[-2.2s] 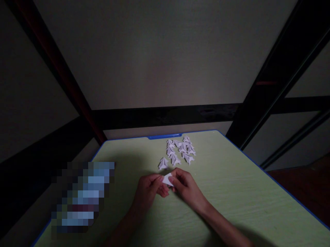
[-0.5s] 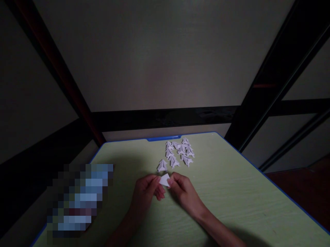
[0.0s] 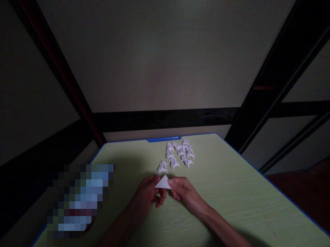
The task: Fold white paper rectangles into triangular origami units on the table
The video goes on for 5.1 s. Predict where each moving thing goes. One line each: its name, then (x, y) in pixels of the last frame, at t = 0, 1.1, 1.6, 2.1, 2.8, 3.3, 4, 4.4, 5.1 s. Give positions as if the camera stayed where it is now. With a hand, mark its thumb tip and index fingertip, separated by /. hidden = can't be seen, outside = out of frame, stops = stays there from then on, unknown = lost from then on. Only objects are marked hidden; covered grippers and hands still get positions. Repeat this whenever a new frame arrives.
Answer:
white paper sheet: (163, 183) (163, 189) (164, 188) (171, 181) (166, 187) (170, 192) (168, 186) (168, 174) (162, 186)
left hand: (162, 177)/(164, 185) (165, 178)/(161, 188) (164, 178)/(159, 185) (171, 190)/(170, 188) (162, 180)/(158, 187) (170, 187)/(166, 193) (169, 190)/(166, 191) (154, 174)/(154, 178) (147, 171)/(147, 175)
right hand: (169, 180)/(175, 196) (168, 181)/(169, 195) (162, 196)/(163, 202) (169, 178)/(172, 191) (169, 183)/(173, 190) (169, 181)/(169, 197) (167, 188)/(171, 193) (175, 172)/(178, 181) (169, 182)/(173, 185)

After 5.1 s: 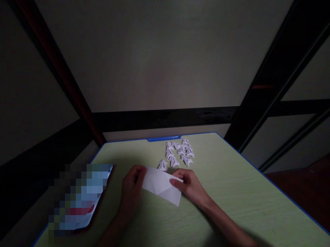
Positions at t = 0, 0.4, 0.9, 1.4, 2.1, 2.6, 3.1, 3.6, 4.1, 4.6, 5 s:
white paper sheet: (162, 185) (170, 192) (169, 191) (165, 196) (165, 196) (166, 201) (171, 202) (172, 203) (171, 203) (171, 198) (167, 196)
left hand: (147, 171)/(147, 174) (163, 180)/(161, 180) (167, 185)/(167, 186) (165, 182)/(164, 185) (158, 178)/(162, 176) (166, 184)/(166, 193) (168, 185)/(166, 195) (169, 184)/(161, 196) (170, 188)/(169, 193) (164, 184)/(165, 184) (165, 182)/(164, 191)
right hand: (169, 181)/(173, 184) (167, 181)/(171, 185) (169, 179)/(172, 182) (173, 179)/(175, 187) (178, 175)/(176, 180) (173, 180)/(170, 172) (171, 182)/(170, 183) (167, 186)/(171, 186) (171, 185)/(164, 181) (174, 181)/(169, 188) (175, 179)/(167, 178)

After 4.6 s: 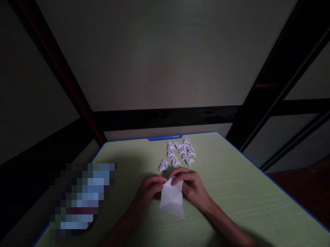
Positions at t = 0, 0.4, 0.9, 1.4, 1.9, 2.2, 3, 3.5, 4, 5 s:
white paper sheet: (173, 198) (169, 196) (171, 199) (171, 204) (171, 207) (172, 210) (167, 203) (166, 202) (170, 211) (173, 179)
left hand: (166, 184)/(167, 183) (167, 182)/(166, 190) (169, 185)/(170, 193) (168, 184)/(167, 195) (169, 186)/(168, 195) (169, 186)/(167, 197) (168, 182)/(165, 191) (169, 183)/(164, 190) (167, 183)/(160, 194) (171, 188)/(169, 191)
right hand: (176, 180)/(171, 188) (177, 179)/(169, 178) (171, 180)/(172, 184) (172, 178)/(173, 185) (175, 182)/(173, 181) (174, 186)/(176, 187) (171, 185)/(175, 191) (169, 185)/(172, 192) (166, 186)/(175, 195) (176, 171)/(182, 161)

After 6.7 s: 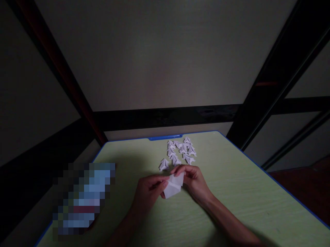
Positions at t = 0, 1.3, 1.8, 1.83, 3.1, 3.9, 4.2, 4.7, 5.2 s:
left hand: (168, 183)/(171, 181) (169, 184)/(170, 187) (171, 181)/(173, 188) (172, 182)/(173, 187) (169, 183)/(173, 185) (168, 182)/(171, 175) (169, 183)/(173, 180) (171, 185)/(172, 189) (168, 181)/(168, 187)
right hand: (176, 177)/(177, 177) (168, 187)/(169, 178) (168, 186)/(171, 177) (168, 186)/(171, 177) (172, 176)/(176, 181) (171, 176)/(175, 180) (169, 181)/(172, 184) (168, 183)/(173, 189) (173, 174)/(177, 185)

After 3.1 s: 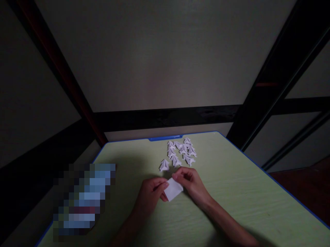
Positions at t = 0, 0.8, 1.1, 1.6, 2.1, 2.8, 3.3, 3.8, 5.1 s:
white paper sheet: (173, 189) (171, 184) (172, 187) (173, 189) (171, 187) (170, 187) (170, 188) (167, 179) (169, 189)
left hand: (169, 183)/(173, 186) (168, 183)/(172, 175) (169, 184)/(173, 180) (171, 186)/(172, 190) (168, 182)/(168, 188) (167, 181)/(165, 190) (167, 181)/(167, 190) (163, 176)/(163, 183) (168, 179)/(166, 189)
right hand: (173, 177)/(176, 182) (171, 177)/(175, 180) (169, 182)/(172, 185) (168, 184)/(173, 190) (174, 175)/(177, 186) (173, 174)/(178, 185) (172, 176)/(182, 184) (169, 183)/(176, 186) (174, 183)/(178, 189)

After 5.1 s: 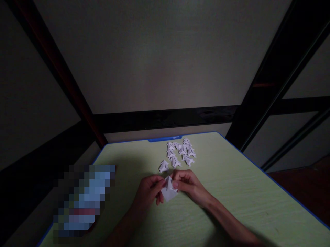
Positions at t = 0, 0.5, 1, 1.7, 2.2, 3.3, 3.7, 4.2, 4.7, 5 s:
white paper sheet: (169, 189) (169, 191) (170, 192) (168, 187) (166, 187) (166, 186) (164, 184) (165, 189) (168, 188) (169, 188)
right hand: (173, 183)/(177, 189) (170, 188)/(175, 187) (171, 179)/(176, 190) (168, 182)/(167, 184) (165, 189)/(169, 187) (167, 184)/(175, 189) (170, 185)/(168, 180) (170, 188)/(167, 189) (168, 181)/(172, 185) (169, 179)/(173, 185)

